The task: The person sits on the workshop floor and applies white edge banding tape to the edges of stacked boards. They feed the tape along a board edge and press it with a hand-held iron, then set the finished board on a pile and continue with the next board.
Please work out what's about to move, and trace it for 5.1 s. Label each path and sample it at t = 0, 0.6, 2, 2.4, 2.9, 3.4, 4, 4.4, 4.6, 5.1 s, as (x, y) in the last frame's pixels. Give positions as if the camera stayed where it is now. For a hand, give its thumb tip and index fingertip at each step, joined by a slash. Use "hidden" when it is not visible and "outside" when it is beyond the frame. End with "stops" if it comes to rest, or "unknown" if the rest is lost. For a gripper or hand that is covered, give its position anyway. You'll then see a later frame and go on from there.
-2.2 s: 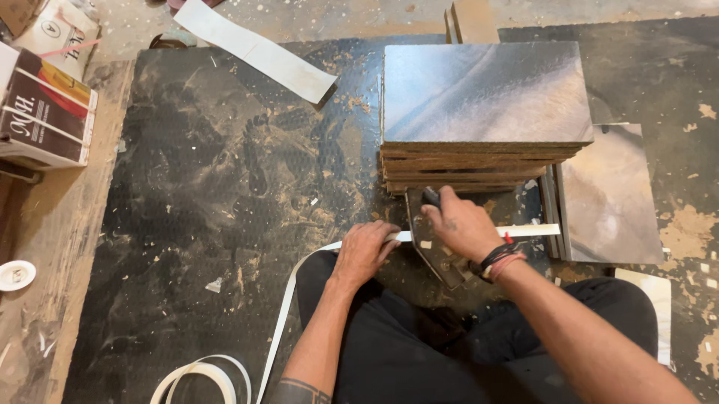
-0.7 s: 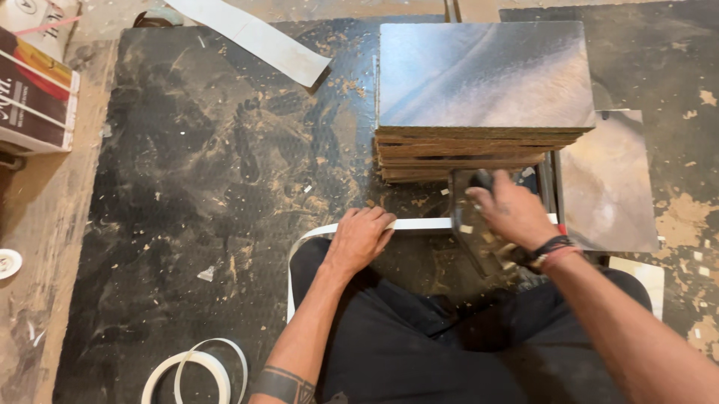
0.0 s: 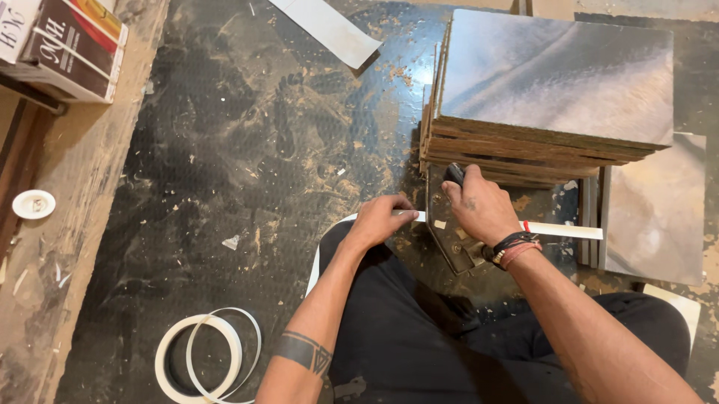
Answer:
clothes iron with black handle: (461, 222) (458, 222) (458, 221) (510, 223) (574, 237) (550, 231) (443, 221) (520, 233) (604, 242) (549, 236)
marble-patterned laminated board: (528, 231) (530, 233) (538, 233) (467, 227) (507, 232) (493, 229) (510, 227) (483, 228) (513, 230) (496, 230)
white edge banding tape: (318, 258) (315, 263) (368, 175) (292, 214) stops
left hand: (415, 216)/(409, 211) (424, 216)/(413, 214) (391, 225)/(393, 201) (427, 230)/(432, 209) (444, 212)/(444, 208) (430, 222)/(429, 209) (400, 211)/(392, 183) (432, 222)/(432, 207) (434, 222)/(434, 209) (428, 214)/(426, 206)
right hand: (446, 182)/(468, 183) (445, 182)/(470, 182) (444, 184)/(464, 189) (503, 190)/(521, 198) (576, 200)/(595, 207) (550, 194)/(569, 196) (428, 188)/(446, 186) (517, 196)/(533, 197) (601, 199)/(617, 201) (541, 194)/(563, 190)

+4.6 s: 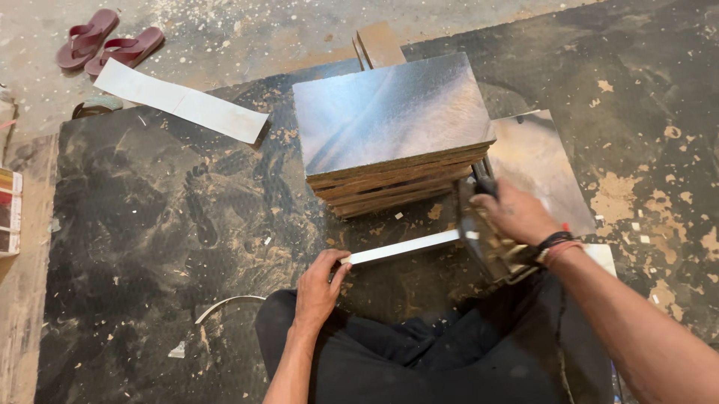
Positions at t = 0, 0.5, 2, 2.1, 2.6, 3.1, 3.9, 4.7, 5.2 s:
clothes iron with black handle: (494, 230) (451, 241) (666, 230) (656, 248) (625, 284) (629, 279) stops
left hand: (349, 265)/(346, 254) (342, 260)/(341, 252) (345, 268)/(341, 256) (347, 268)/(342, 253) (347, 269)/(342, 255) (349, 265)/(347, 253) (347, 260)/(352, 252) (441, 219)/(429, 200) (372, 223)/(371, 228)
right hand: (475, 196)/(492, 192) (427, 209)/(447, 197) (676, 187)/(677, 191) (654, 208)/(654, 214) (625, 233)/(657, 231) (474, 233)/(476, 222) (375, 233)/(389, 222) (443, 213)/(448, 214) (433, 209)/(438, 214)

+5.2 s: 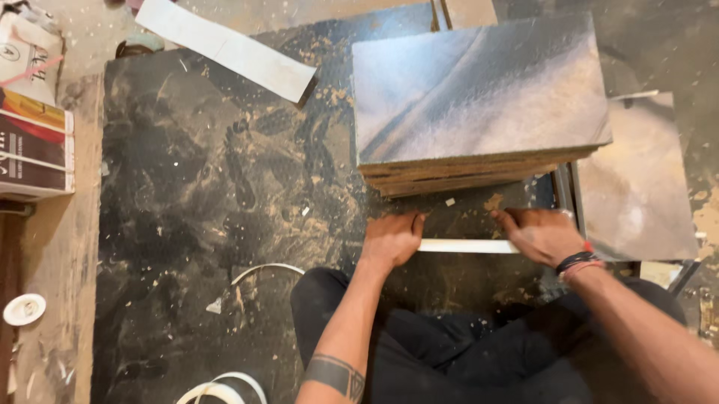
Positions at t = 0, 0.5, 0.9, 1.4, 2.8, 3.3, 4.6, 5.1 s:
marble-patterned laminated board: (470, 248) (493, 251) (523, 251) (501, 259) (522, 328) (591, 394) outside outside
left hand: (422, 217)/(420, 219) (416, 222)/(412, 224) (484, 225)/(471, 227) (425, 221)/(412, 227) (412, 265)/(401, 255) (395, 324)/(400, 300) (514, 363)/(506, 324) (493, 342)/(500, 338)
right hand: (497, 211)/(499, 214) (466, 213)/(469, 217) (538, 198)/(529, 215) (534, 205)/(529, 212) (549, 266)/(566, 250) (640, 311)/(625, 284) outside (706, 234)/outside

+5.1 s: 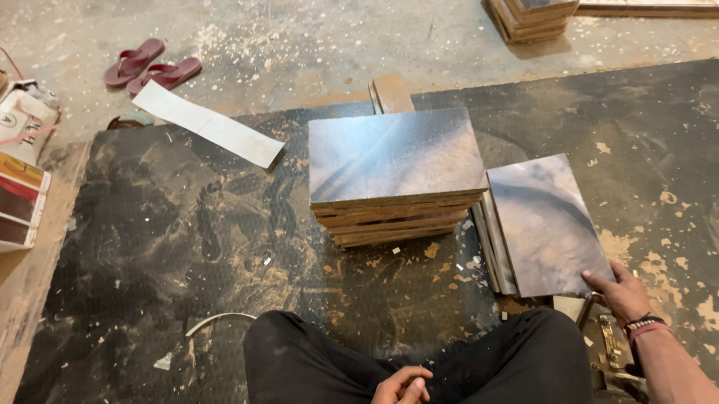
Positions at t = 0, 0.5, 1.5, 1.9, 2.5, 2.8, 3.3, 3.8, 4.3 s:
marble-patterned laminated board: (548, 227) (533, 228) (528, 229) stops
white edge banding tape: (220, 316) (220, 316) (220, 316) (220, 316) (220, 316) (220, 316) (220, 316) (248, 300) (264, 329)
left hand: (427, 369)/(435, 368) (424, 385)/(431, 378) (423, 388)/(432, 380) (425, 388)/(433, 381) (424, 387)/(432, 381) (408, 382)/(409, 362) (230, 344)/(220, 306) (241, 339)/(243, 333) (280, 355)/(276, 331)
right hand: (574, 262)/(585, 247) (555, 265)/(576, 238) (504, 300)/(513, 239) (505, 300)/(513, 240) (498, 297)/(512, 237) (497, 296)/(509, 237) (466, 288)/(480, 261) (412, 276)/(414, 253) (428, 222)/(417, 185)

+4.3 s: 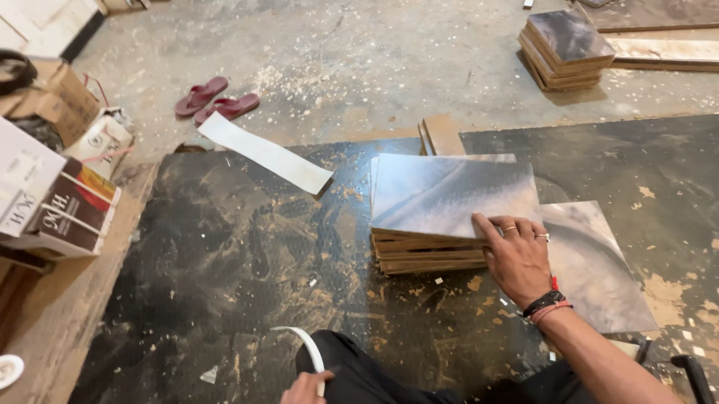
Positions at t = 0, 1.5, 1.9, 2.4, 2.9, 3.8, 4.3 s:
marble-patterned laminated board: (458, 196) (557, 299) (551, 335) (549, 355) (488, 343) (473, 332) (470, 342)
white edge banding tape: (312, 350) (420, 396) (417, 398) outside (411, 401) outside outside
left hand: (334, 375)/(329, 351) outside/(423, 385) outside/(421, 387) outside/(419, 395) outside/(414, 394) outside/(421, 389) outside
right hand: (489, 252)/(479, 216) (550, 348)/(562, 320) (562, 345)/(535, 329) (563, 356)/(533, 345) (522, 363)/(525, 340) (494, 347)/(489, 320) (502, 354)/(502, 325)

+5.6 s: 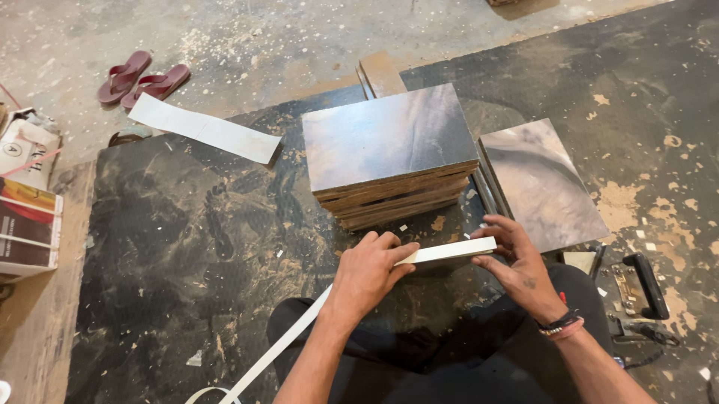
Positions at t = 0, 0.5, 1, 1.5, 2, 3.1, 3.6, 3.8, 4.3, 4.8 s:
clothes iron with black handle: (633, 290) (633, 290) (633, 290) (638, 285) (646, 296) (497, 230) (426, 245) (447, 238) (484, 229) (404, 247)
marble-patterned laminated board: (425, 260) (427, 251) (437, 244) (439, 248) (442, 248) (441, 254) (397, 267) (400, 264) (414, 260) (378, 269)
white edge banding tape: (303, 321) (307, 315) (318, 297) (324, 284) (318, 290) (296, 311) (277, 338) (276, 339) (276, 336) (261, 349)
left hand: (413, 269)/(417, 246) (412, 261)/(410, 238) (440, 244)/(440, 233) (441, 246)/(441, 238) (441, 245)/(442, 237) (438, 248)/(437, 243) (382, 265)/(380, 257) (382, 263)/(378, 260) (385, 265)/(380, 261) (368, 257)/(365, 246)
right hand: (476, 259)/(482, 222) (468, 239)/(464, 223) (465, 235)/(462, 220) (623, 231)/(649, 227) (634, 249)/(634, 264) (481, 182)/(496, 178) (409, 201)/(426, 191) (435, 192)/(449, 185) (476, 179)/(495, 179) (389, 203)/(413, 196)

